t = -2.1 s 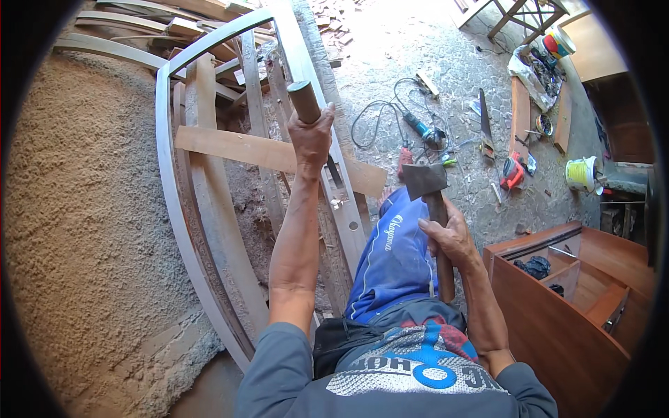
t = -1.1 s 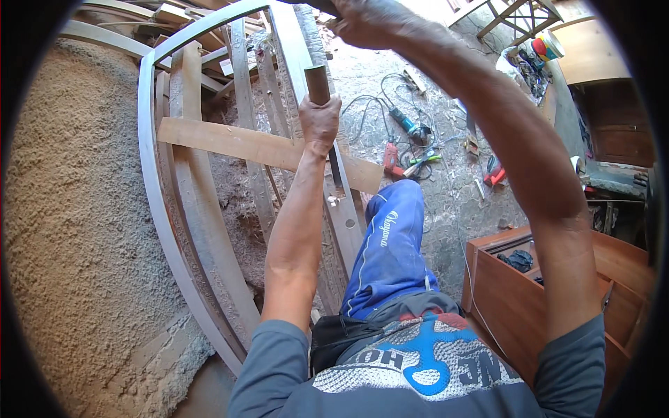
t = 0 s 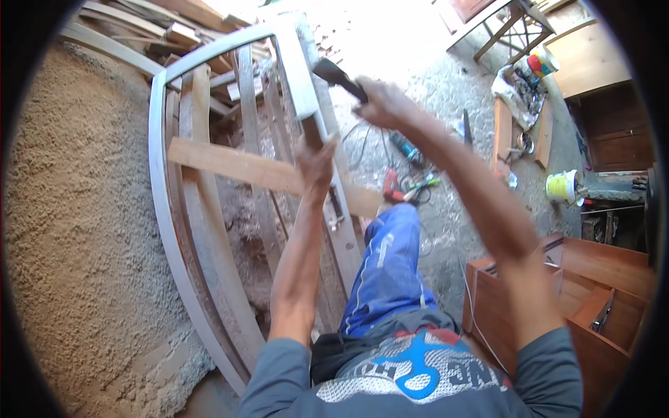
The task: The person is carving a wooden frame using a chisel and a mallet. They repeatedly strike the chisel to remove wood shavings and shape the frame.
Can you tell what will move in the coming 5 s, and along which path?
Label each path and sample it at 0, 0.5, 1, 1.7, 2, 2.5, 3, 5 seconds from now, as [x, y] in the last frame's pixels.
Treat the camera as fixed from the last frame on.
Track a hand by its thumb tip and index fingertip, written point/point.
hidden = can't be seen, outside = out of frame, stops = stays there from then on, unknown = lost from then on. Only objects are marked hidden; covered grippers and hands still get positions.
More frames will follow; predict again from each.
wood-handled chisel: [314, 141] [327, 246] [311, 233] [316, 222] [305, 221] [256, 159] [181, 281] [302, 173]
wood-handled hatchet (mallet): [353, 89] [438, 229] [442, 226] [452, 238] [447, 242] [443, 236] [336, 165] [456, 269]
left hand: [331, 140]/[325, 141] [343, 252]/[328, 249] [328, 239]/[320, 243] [336, 227]/[321, 231] [321, 223]/[309, 222] [262, 167]/[254, 153] [191, 279]/[173, 285] [337, 168]/[321, 165]
right hand: [357, 104]/[357, 89] [427, 236]/[432, 219] [436, 236]/[435, 216] [444, 245]/[445, 237] [439, 252]/[440, 243] [436, 248]/[436, 231] [355, 200]/[348, 165] [431, 287]/[435, 266]

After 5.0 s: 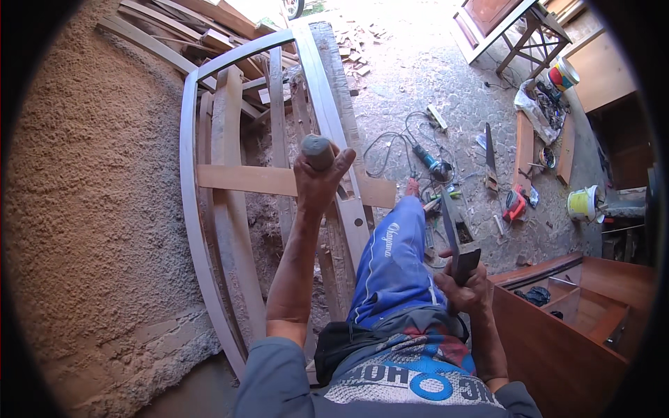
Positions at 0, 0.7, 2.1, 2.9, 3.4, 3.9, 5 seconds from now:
wood-handled chisel: [319, 157] [316, 171] [354, 175] [321, 166] [336, 170] [300, 170] hidden
wood-handled hatchet (mallet): [462, 261] [453, 261] [511, 139] [418, 216] [416, 178] [402, 194] [362, 173]
left hand: [351, 154]/[337, 151] [334, 156]/[326, 162] [379, 170]/[366, 171] [345, 158]/[336, 166] [357, 161]/[348, 169] [323, 150]/[320, 159] [356, 166]/[348, 158]
right hand: [436, 278]/[442, 258] [429, 276]/[435, 257] [442, 165]/[454, 136] [405, 233]/[413, 211] [409, 203]/[416, 168] [407, 212]/[411, 192] [390, 193]/[384, 172]

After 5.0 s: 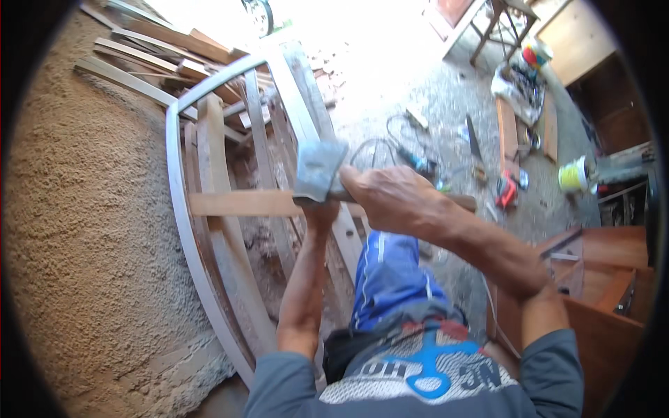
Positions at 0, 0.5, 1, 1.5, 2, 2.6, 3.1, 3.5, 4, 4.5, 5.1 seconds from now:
wood-handled chisel: hidden [286, 129] [301, 137] [305, 138] [311, 139] [292, 139] [319, 138] [315, 138] [312, 139] [319, 188] [299, 188]
wood-handled hatchet (mallet): [343, 188] [403, 209] [396, 188] [311, 101] [302, 73] [338, 94] [334, 89] [311, 80] [315, 113] [403, 176] [426, 205]
left hand: [340, 180]/[330, 173] [304, 118]/[297, 126] [316, 126]/[312, 137] [318, 129]/[315, 134] [322, 133]/[318, 136] [309, 123]/[304, 132] [331, 131]/[327, 134] [328, 132]/[324, 135] [327, 132]/[323, 137] [344, 202]/[324, 183] [327, 174]/[317, 178]
right hand: [372, 204]/[364, 185] [393, 231]/[397, 207] [388, 205]/[389, 185] [329, 97]/[320, 99] [320, 85]/[312, 82] [333, 110]/[337, 96] [328, 105]/[334, 95] [332, 84]/[323, 82] [336, 108]/[328, 108] [391, 189]/[394, 174] [411, 228]/[413, 201]

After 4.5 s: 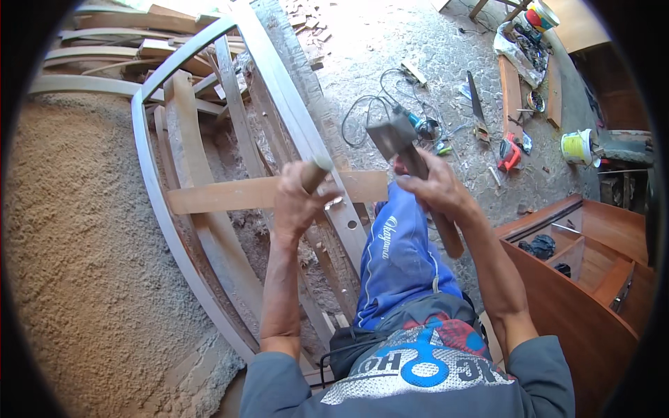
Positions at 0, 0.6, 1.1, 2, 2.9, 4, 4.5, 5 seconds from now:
wood-handled chisel: [311, 178] [287, 191] [292, 186] [339, 197] [300, 190] [275, 188] [301, 186] [294, 177]
wood-handled hatchet (mallet): [413, 162] [443, 200] [450, 211] [531, 217] [439, 225] [396, 212] [405, 211] [347, 206]
left hand: [342, 194]/[317, 171] [321, 169]/[308, 175] [316, 162]/[309, 170] [359, 181]/[345, 184] [327, 174]/[316, 182] [306, 163]/[299, 173] [329, 173]/[319, 181] [343, 190]/[330, 175]
right hand: [400, 181]/[401, 157] [426, 229]/[426, 192] [431, 236]/[433, 201] [435, 256]/[462, 203] [426, 245]/[432, 222] [401, 229]/[397, 196] [401, 232]/[399, 196] [386, 229]/[370, 189]

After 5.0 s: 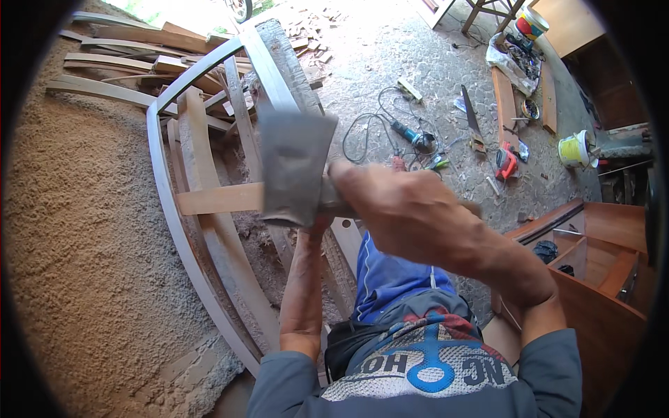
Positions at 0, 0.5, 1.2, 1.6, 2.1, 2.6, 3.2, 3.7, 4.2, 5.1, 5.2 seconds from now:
wood-handled chisel: [291, 176] [285, 169] [322, 185] [283, 135] [281, 130] [286, 127] [291, 128] [290, 129] [284, 131] [273, 159] [299, 162]
wood-handled hatchet (mallet): [329, 188] [415, 211] [426, 224] [418, 216] [364, 150] [278, 67] [286, 69] [287, 91] [310, 89] [347, 106] [365, 127]
left hand: [335, 190]/[324, 178] [309, 161]/[299, 155] [333, 197]/[332, 187] [299, 118]/[293, 126] [295, 118]/[292, 126] [298, 119]/[296, 121] [302, 118]/[298, 124] [303, 123]/[301, 126] [300, 116]/[296, 127] [308, 147]/[302, 149] [321, 170]/[311, 166]
right hand: [365, 209]/[348, 172] [411, 228]/[413, 199] [417, 242]/[420, 217] [408, 235]/[411, 211] [359, 170]/[357, 143] [299, 78]/[284, 75] [305, 77]/[292, 72] [305, 84]/[292, 90] [324, 102]/[314, 89] [340, 123]/[342, 109] [353, 144]/[357, 128]

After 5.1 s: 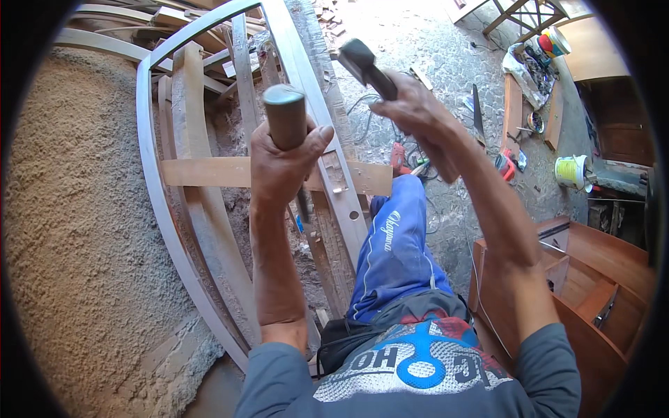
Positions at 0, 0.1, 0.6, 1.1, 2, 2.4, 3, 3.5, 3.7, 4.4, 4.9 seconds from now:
wood-handled chisel: [289, 134] [316, 141] [281, 128] [305, 161] [276, 118] [317, 134] [317, 197] [305, 204] [292, 198] [308, 223] [287, 117]
wood-handled hatchet (mallet): [383, 86] [399, 114] [433, 179] [439, 210] [415, 211] [431, 227] [453, 236] [459, 246] [458, 249] [461, 248] [472, 259]
left hand: [334, 126]/[324, 127] [341, 154]/[329, 148] [302, 128]/[295, 132] [331, 146]/[322, 153] [316, 104]/[297, 99] [352, 127]/[329, 119] [326, 198]/[310, 189] [328, 190]/[306, 185] [321, 184]/[302, 176] [332, 200]/[324, 202] [320, 102]/[303, 110]
right hand: [372, 104]/[374, 88] [383, 131]/[387, 112] [415, 202]/[417, 171] [419, 233]/[423, 199] [407, 231]/[412, 192] [416, 247]/[424, 215] [440, 254]/[445, 225] [448, 262]/[454, 231] [446, 266]/[452, 235] [449, 271]/[453, 238] [458, 274]/[466, 246]

